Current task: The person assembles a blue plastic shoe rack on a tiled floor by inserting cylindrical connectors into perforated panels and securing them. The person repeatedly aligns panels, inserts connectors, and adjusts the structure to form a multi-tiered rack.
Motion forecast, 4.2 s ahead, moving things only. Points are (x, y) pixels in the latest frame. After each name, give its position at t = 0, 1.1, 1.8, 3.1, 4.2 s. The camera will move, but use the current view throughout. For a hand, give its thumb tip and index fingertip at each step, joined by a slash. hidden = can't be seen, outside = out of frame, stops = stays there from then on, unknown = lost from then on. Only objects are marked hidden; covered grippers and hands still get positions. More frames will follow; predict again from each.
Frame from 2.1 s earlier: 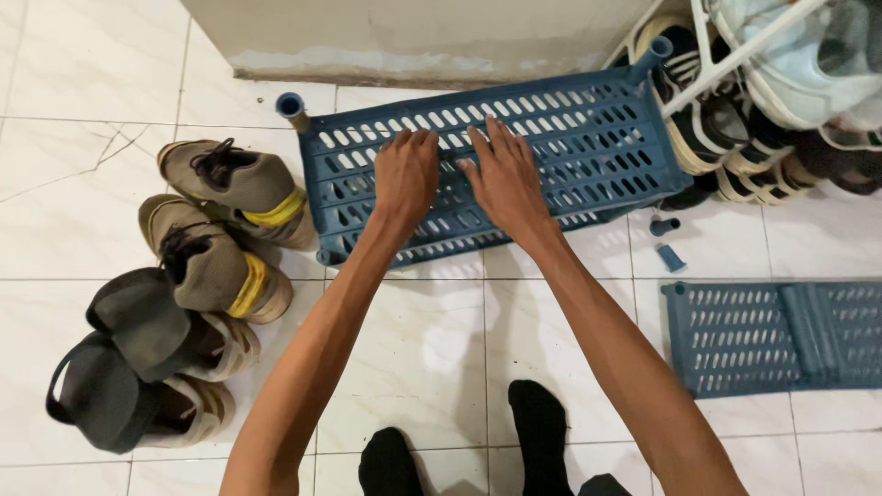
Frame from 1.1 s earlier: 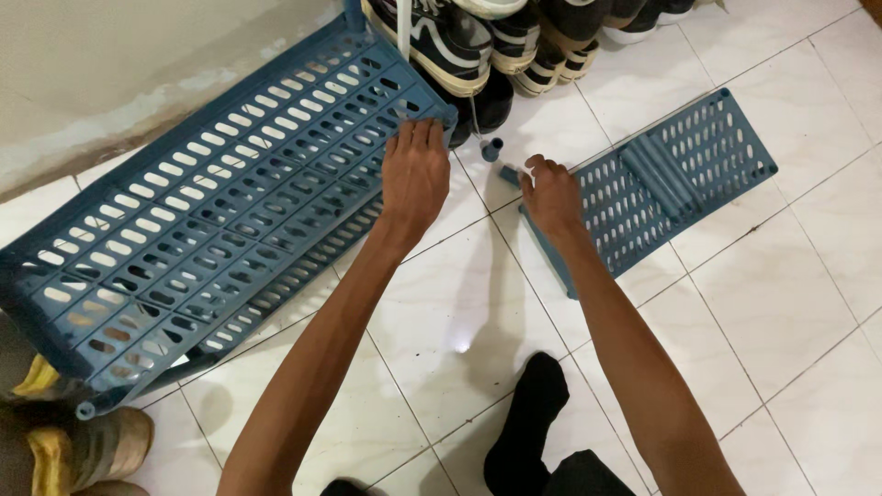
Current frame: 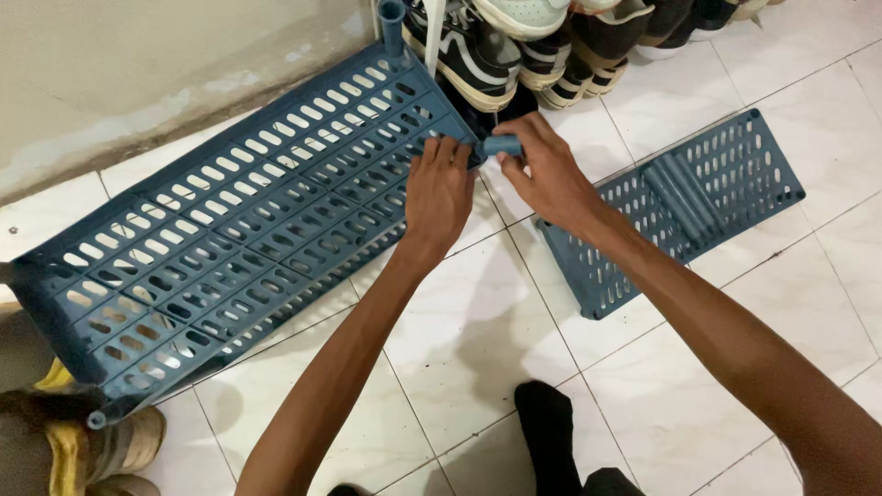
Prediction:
short blue tube connector: (502, 145) hidden hidden (505, 169) (503, 187)
left hand: (473, 174)/(467, 152) (495, 200)/(486, 190) (491, 204)/(485, 192) (487, 208)/(476, 197) (475, 215)/(473, 212)
right hand: (500, 155)/(496, 135) (493, 192)/(513, 173) (490, 184)/(510, 160) (478, 177)/(470, 178) (471, 160)/(465, 173)

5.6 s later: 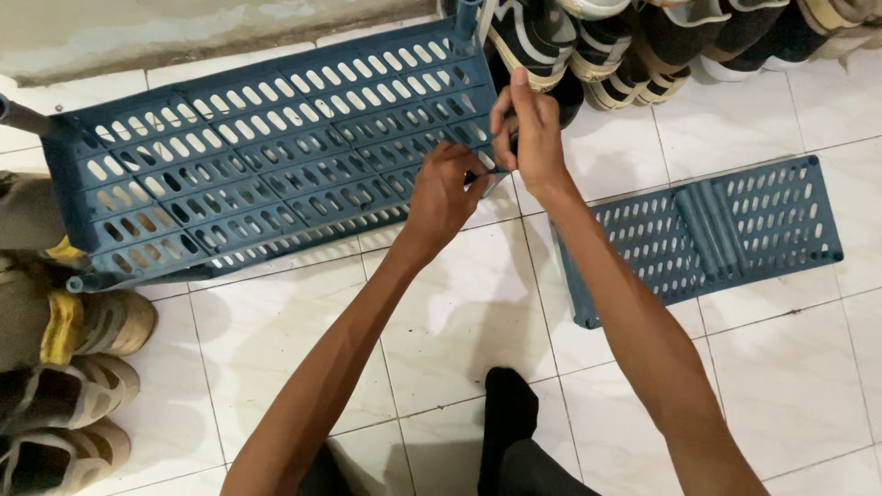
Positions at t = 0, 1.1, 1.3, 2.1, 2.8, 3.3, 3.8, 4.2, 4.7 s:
short blue tube connector: hidden hidden hidden hidden hidden (536, 157) (538, 160) (559, 126) (428, 139)
left hand: (491, 181)/(480, 180) (485, 180)/(475, 180) (481, 181)/(477, 176) (489, 178)/(488, 166) (483, 180)/(488, 169) (485, 178)/(489, 163) (489, 176)/(488, 168) (483, 174)/(484, 170) (402, 166)/(401, 143)
right hand: (527, 72)/(503, 132) (501, 82)/(492, 125) (544, 87)/(513, 120) (485, 80)/(480, 121) (511, 79)/(494, 118) (550, 127)/(547, 145) (539, 165)/(544, 151) (560, 125)/(573, 111) (428, 152)/(448, 129)

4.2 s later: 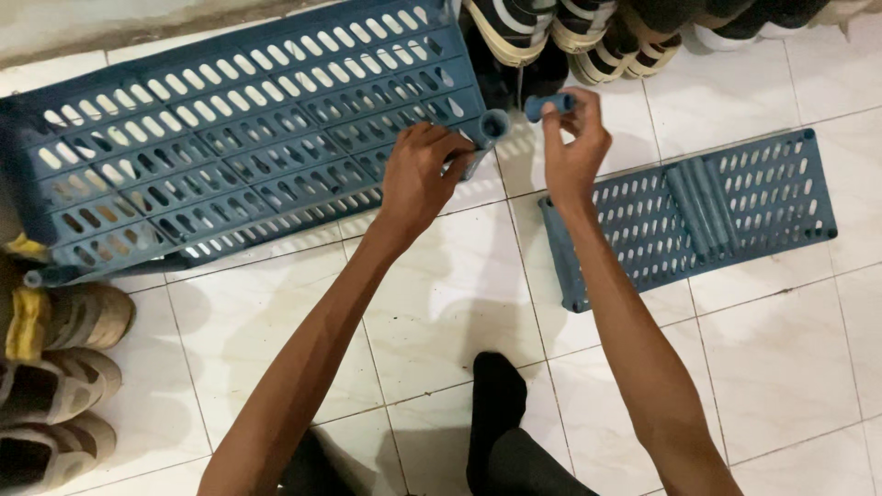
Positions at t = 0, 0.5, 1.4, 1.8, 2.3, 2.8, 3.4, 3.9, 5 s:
short blue tube connector: (547, 106) (404, 120) (83, 234) (31, 265) (16, 274) (11, 279) (27, 277) (41, 283) (52, 277)
left hand: (466, 157)/(467, 152) (380, 148)/(379, 124) (32, 266)/(3, 248) (64, 290)/(26, 263) (63, 285)/(50, 276) (72, 285)/(53, 272) (75, 282)/(57, 272) (88, 288)/(68, 278) (84, 292)/(62, 280)
right hand: (548, 106)/(562, 91) (404, 134)/(425, 109) (93, 268)/(55, 229) (38, 291)/outside (28, 301)/outside (30, 304)/outside (33, 299)/(14, 270) (50, 306)/(26, 272) (59, 296)/(42, 266)

